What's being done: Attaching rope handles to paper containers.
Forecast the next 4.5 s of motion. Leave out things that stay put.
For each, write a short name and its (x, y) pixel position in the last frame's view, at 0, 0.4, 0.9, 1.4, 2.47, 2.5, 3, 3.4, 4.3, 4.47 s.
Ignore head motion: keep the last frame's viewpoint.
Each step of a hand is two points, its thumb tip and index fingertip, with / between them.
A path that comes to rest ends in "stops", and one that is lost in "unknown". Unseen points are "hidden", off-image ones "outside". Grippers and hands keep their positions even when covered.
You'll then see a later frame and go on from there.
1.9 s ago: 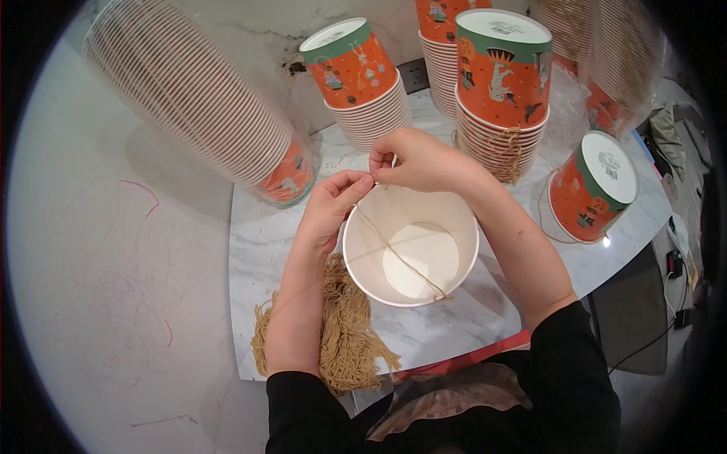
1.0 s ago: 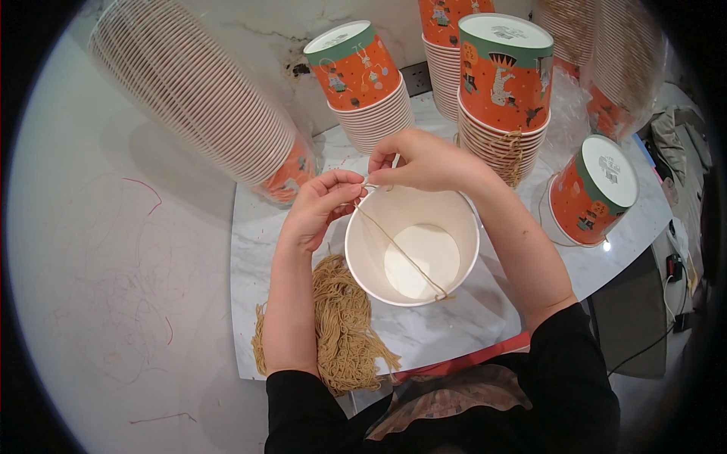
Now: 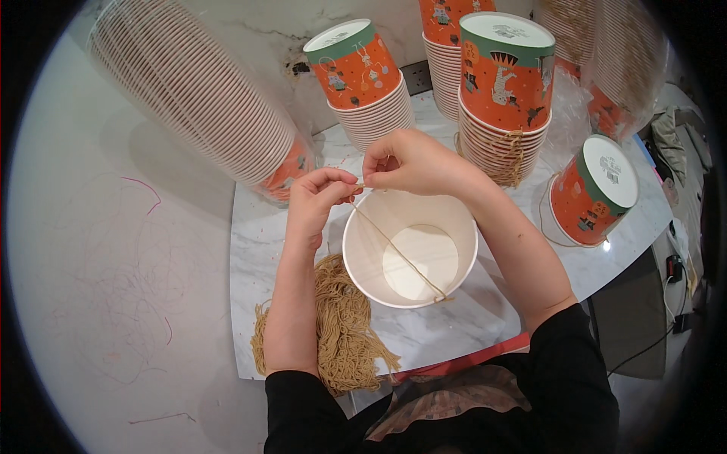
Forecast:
orange paper bucket with green band: (410, 246) (409, 247) (406, 248) (407, 249) (404, 267) (404, 267) (404, 266) (403, 266) (398, 259) (400, 259)
tan twine handle: (398, 251) (396, 251) (395, 251) (397, 250) (423, 251) (422, 252) (407, 262) (409, 257) (393, 249) (393, 247)
left hand: (348, 184)/(351, 178) (349, 186)/(352, 177) (346, 187)/(351, 178) (346, 187)/(343, 180) (366, 212)/(362, 201) (367, 213)/(364, 202) (362, 196)/(364, 197) (362, 202)/(363, 200) (337, 180)/(346, 183) (330, 174)/(340, 177)
right hand: (372, 183)/(375, 181) (368, 188)/(373, 184) (368, 187)/(370, 182) (370, 193)/(368, 186) (373, 189)/(378, 185) (373, 189)/(378, 185) (372, 188)/(380, 184) (375, 188)/(382, 182) (359, 184)/(364, 181) (364, 197)/(366, 186)

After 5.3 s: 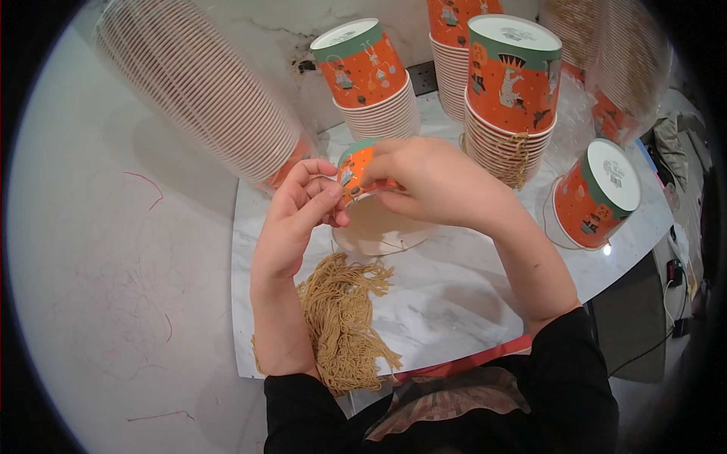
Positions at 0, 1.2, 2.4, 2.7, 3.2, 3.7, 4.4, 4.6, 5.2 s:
orange paper bucket with green band: (381, 213) (375, 213) (374, 216) (373, 216) (362, 207) (362, 207) (366, 207) stops
tan twine handle: (350, 207) (345, 186) (338, 192) (338, 190) (337, 198) (344, 199) (345, 197) (345, 198) (337, 193)
left hand: (335, 185)/(334, 173) (341, 185)/(332, 170) (325, 186)/(309, 181) (322, 182)/(304, 180) (305, 186)/(296, 184) (336, 196)/(330, 200) (338, 189)/(336, 192) (338, 188)/(338, 191) (329, 181)/(330, 185)
right hand: (386, 197)/(376, 184) (361, 189)/(352, 180) (351, 194)/(348, 187) (355, 189)/(354, 181) (363, 195)/(364, 187) (366, 192)/(366, 185) (361, 197)/(358, 189) (359, 198)/(358, 192) (355, 199)/(350, 193)

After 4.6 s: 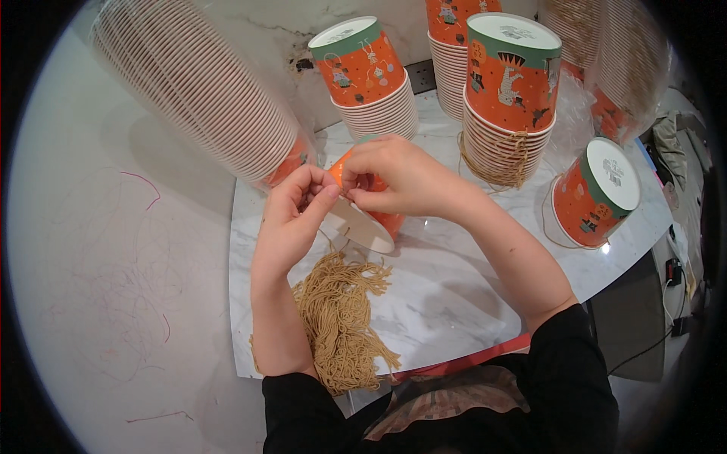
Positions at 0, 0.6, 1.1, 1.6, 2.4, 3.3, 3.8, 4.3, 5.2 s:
orange paper bucket with green band: (363, 207) (365, 209) (362, 198) (326, 142) (590, 136) (615, 159) (605, 178) (597, 208) (582, 231)
orange paper bucket with green band: (594, 194) (594, 194) (594, 194) (594, 194) (594, 194) (594, 194) (594, 194) (557, 249) (534, 276)
tan twine handle: (343, 196) (335, 192) (324, 195) hidden hidden hidden hidden hidden hidden
left hand: (336, 187)/(335, 190) (326, 180)/(327, 184) (325, 203)/(318, 188) (349, 217)/(355, 217) (472, 285)/(507, 249) (463, 265)/(469, 223) (462, 264)/(466, 225) (504, 313)/(525, 275) (507, 311)/(516, 257)
right hand: (357, 197)/(356, 191) (352, 197)/(348, 191) (375, 162)/(400, 153) (375, 112)/(388, 89) (597, 216)/(622, 140) (616, 214)/(646, 154) (610, 219)/(635, 174) (590, 254)/(628, 214) (570, 289)/(614, 234)

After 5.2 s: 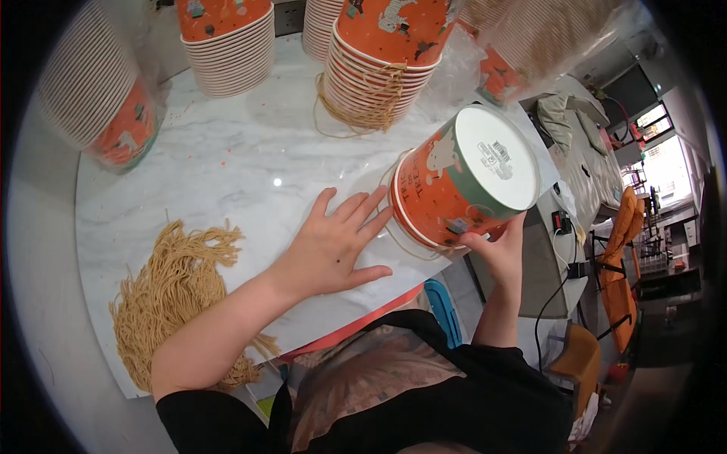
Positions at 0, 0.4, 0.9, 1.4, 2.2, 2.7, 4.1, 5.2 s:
orange paper bucket with green band: (463, 179) (441, 172) (437, 175) (435, 178) (427, 176) (438, 156) outside outside
orange paper bucket with green band: (413, 228) (390, 224) (385, 227) (382, 233) (373, 231) (370, 215) (405, 5) (395, 61)
left hand: (385, 270)/(387, 208) (381, 265)/(371, 188) (384, 263)/(365, 182) (382, 249)/(366, 182) (386, 247)/(357, 159) (374, 217)/(358, 132) outside (354, 39)/(328, 27)
right hand: (457, 239)/(501, 184) (440, 230)/(487, 182) (442, 231)/(484, 183) (436, 236)/(484, 184) (422, 241)/(469, 189) (435, 234)/(484, 160) outside (415, 44)/(443, 5)

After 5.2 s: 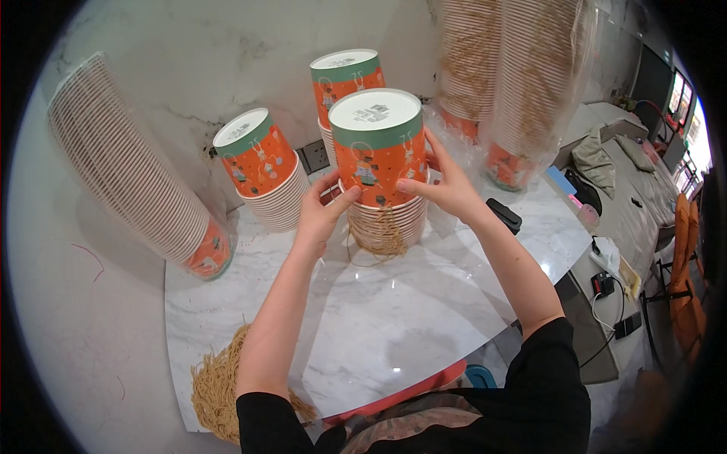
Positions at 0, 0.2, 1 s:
orange paper bucket with green band: (379, 150) (385, 147) (368, 159)
orange paper bucket with green band: (384, 209) (388, 206) (369, 220)
left hand: (358, 188)/(343, 173) (364, 187)/(347, 171) (241, 185)/(221, 172)
right hand: (399, 186)/(424, 126) (405, 183)/(428, 126) outside

